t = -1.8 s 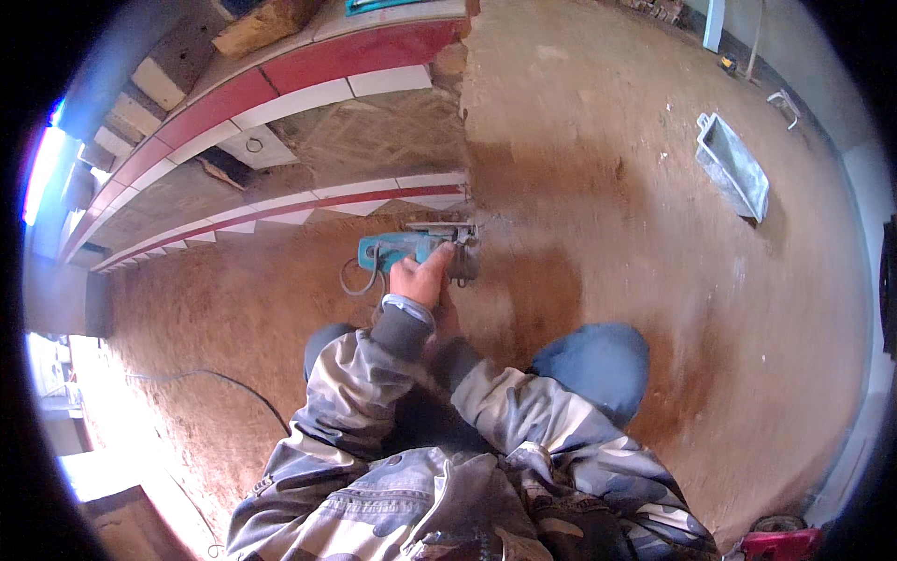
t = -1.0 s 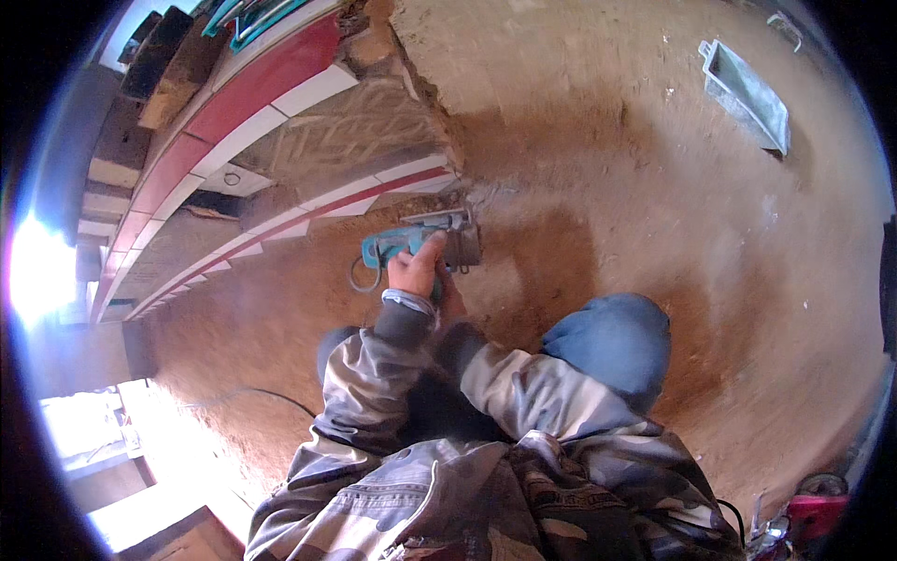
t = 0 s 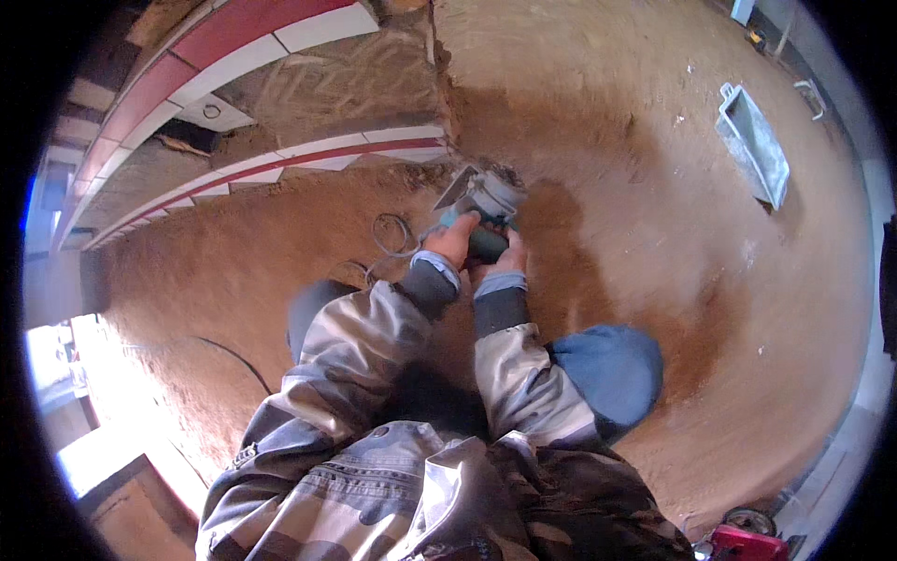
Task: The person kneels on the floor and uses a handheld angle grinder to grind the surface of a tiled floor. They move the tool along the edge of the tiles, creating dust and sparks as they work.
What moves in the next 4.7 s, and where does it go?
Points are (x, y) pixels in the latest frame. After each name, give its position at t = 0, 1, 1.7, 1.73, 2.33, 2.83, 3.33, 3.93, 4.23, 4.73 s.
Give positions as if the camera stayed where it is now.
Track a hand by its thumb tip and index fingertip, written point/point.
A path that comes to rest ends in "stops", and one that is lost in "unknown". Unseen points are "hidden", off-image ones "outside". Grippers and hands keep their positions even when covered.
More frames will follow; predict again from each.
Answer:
teal and grey corded grinder: (479, 208) (521, 146) (494, 144) (495, 141) (492, 139) (493, 138) (498, 132) (499, 117) (494, 115) (496, 108)
left hand: (468, 216)/(468, 223) (510, 169)/(524, 180) (489, 173)/(501, 183) (490, 171)/(503, 180) (492, 171)/(507, 176) (491, 165)/(508, 170) (487, 163)/(508, 169) (497, 150)/(513, 155) (493, 151)/(507, 155) (496, 144)/(515, 150)
right hand: (509, 225)/(495, 223) (540, 127)/(544, 133) (511, 135)/(518, 140) (512, 132)/(518, 138) (509, 128)/(514, 134) (507, 124)/(511, 130) (507, 120)/(512, 126) (517, 107)/(522, 115) (510, 107)/(518, 115) (516, 99)/(521, 105)

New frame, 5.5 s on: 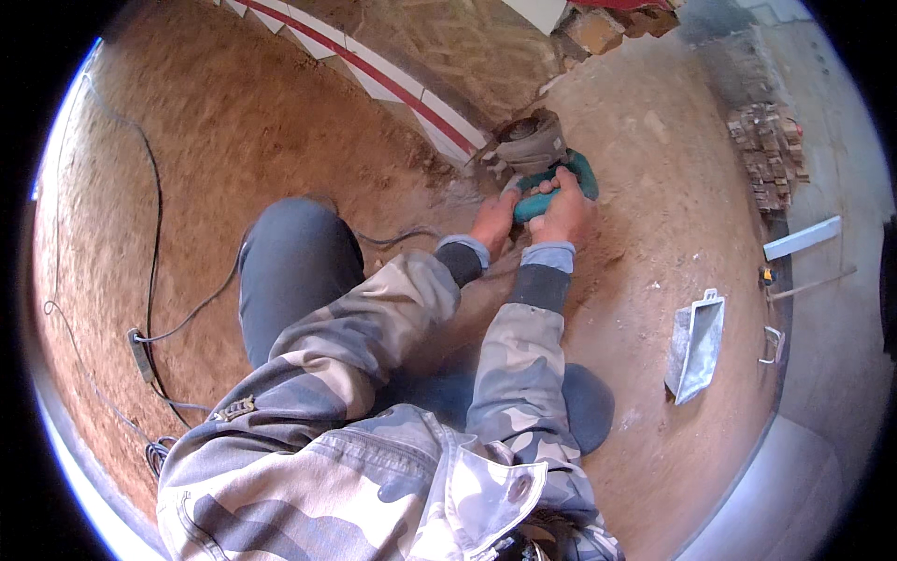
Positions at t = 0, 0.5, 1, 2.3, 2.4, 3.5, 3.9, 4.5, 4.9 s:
teal and grey corded grinder: (538, 163) (535, 168) (540, 161) (581, 123) (575, 118) (572, 128) (569, 183) (508, 194) (507, 195)
left hand: (514, 189)/(522, 204) (514, 201)/(521, 212) (518, 192)/(527, 208) (551, 145)/(567, 154) (546, 142)/(564, 148) (548, 145)/(560, 161) (548, 196)/(559, 210) (481, 212)/(496, 221) (484, 214)/(493, 225)
right hand: (562, 171)/(562, 177) (559, 177)/(558, 186) (566, 169)/(565, 180) (608, 119)/(607, 124) (601, 114)/(600, 118) (598, 125)/(598, 129) (593, 176)/(592, 180) (528, 188)/(530, 193) (529, 188)/(530, 194)

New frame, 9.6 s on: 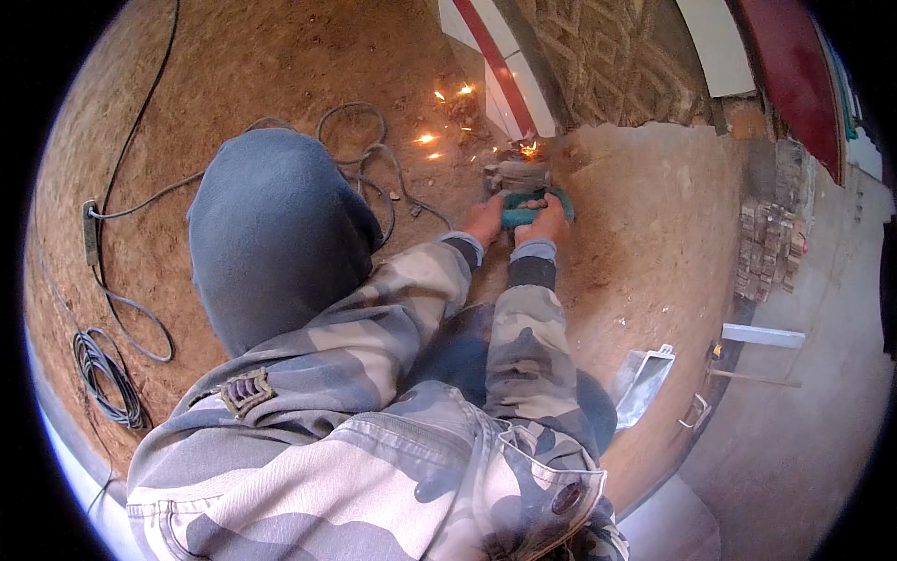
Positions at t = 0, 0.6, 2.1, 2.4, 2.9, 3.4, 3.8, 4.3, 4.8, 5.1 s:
teal and grey corded grinder: (524, 189) (554, 190) (557, 179) (550, 175) (566, 180) (559, 174) (580, 179) (578, 182) (575, 173) (602, 184)
left hand: (499, 193)/(500, 217) (517, 194)/(524, 212) (524, 187)/(530, 211) (519, 183)/(524, 207) (535, 189)/(538, 212) (527, 179)/(532, 204) (542, 183)/(548, 210) (542, 186)/(544, 210) (540, 183)/(538, 201) (559, 186)/(561, 210)
right hand: (546, 192)/(548, 199) (575, 196)/(574, 204) (580, 185)/(579, 194) (575, 180)/(573, 188) (593, 188)/(591, 199) (587, 181)/(583, 189) (601, 188)/(598, 197) (602, 189)/(598, 197) (600, 186)/(598, 195) (623, 195)/(619, 202)

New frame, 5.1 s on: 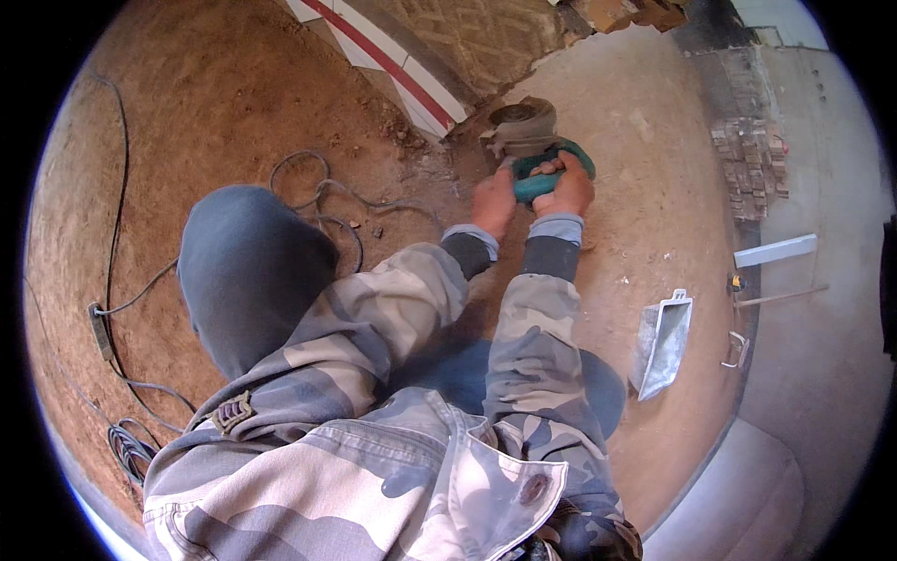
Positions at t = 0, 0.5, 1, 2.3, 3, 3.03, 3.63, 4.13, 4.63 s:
teal and grey corded grinder: (537, 149) (526, 138) (522, 133) (544, 134) (572, 128) (574, 127) (579, 135) (587, 136) (673, 146)
left hand: (497, 165)/(510, 188) (493, 159)/(507, 182) (490, 160)/(504, 179) (505, 157)/(522, 178) (534, 149)/(544, 171) (534, 147)/(544, 169) (538, 140)/(546, 166) (545, 138)/(551, 162) (608, 150)/(621, 171)
right hand: (560, 151)/(558, 159) (555, 143)/(555, 151) (553, 140)/(552, 146) (570, 137)/(568, 148) (605, 140)/(603, 147) (607, 139)/(604, 146) (615, 140)/(612, 146) (625, 144)/(621, 150) (715, 171)/(712, 179)

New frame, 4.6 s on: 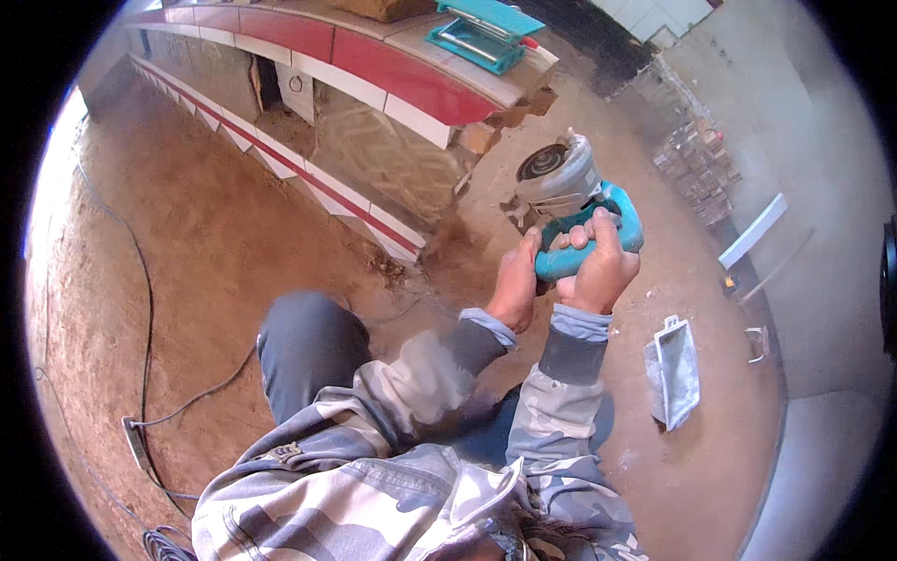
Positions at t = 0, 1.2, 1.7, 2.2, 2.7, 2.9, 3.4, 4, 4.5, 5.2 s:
teal and grey corded grinder: (572, 208) (555, 202) (551, 196) (549, 192) (565, 174) (564, 171) (561, 170) (555, 167) (559, 169) (557, 158)
left hand: (530, 233)/(549, 243) (518, 228)/(553, 228) (517, 223)/(551, 220) (516, 220)/(548, 223) (531, 199)/(560, 204) (530, 198)/(557, 203) (524, 198)/(555, 202) (524, 194)/(555, 196) (526, 194)/(554, 194) (525, 186)/(551, 189)
right hand: (602, 211)/(602, 218) (560, 225)/(568, 227) (558, 214)/(566, 215) (559, 205)/(566, 209) (578, 183)/(586, 191) (576, 182)/(585, 189) (569, 179)/(580, 185) (567, 180)/(573, 183) (570, 176)/(576, 180) (569, 170)/(574, 176)

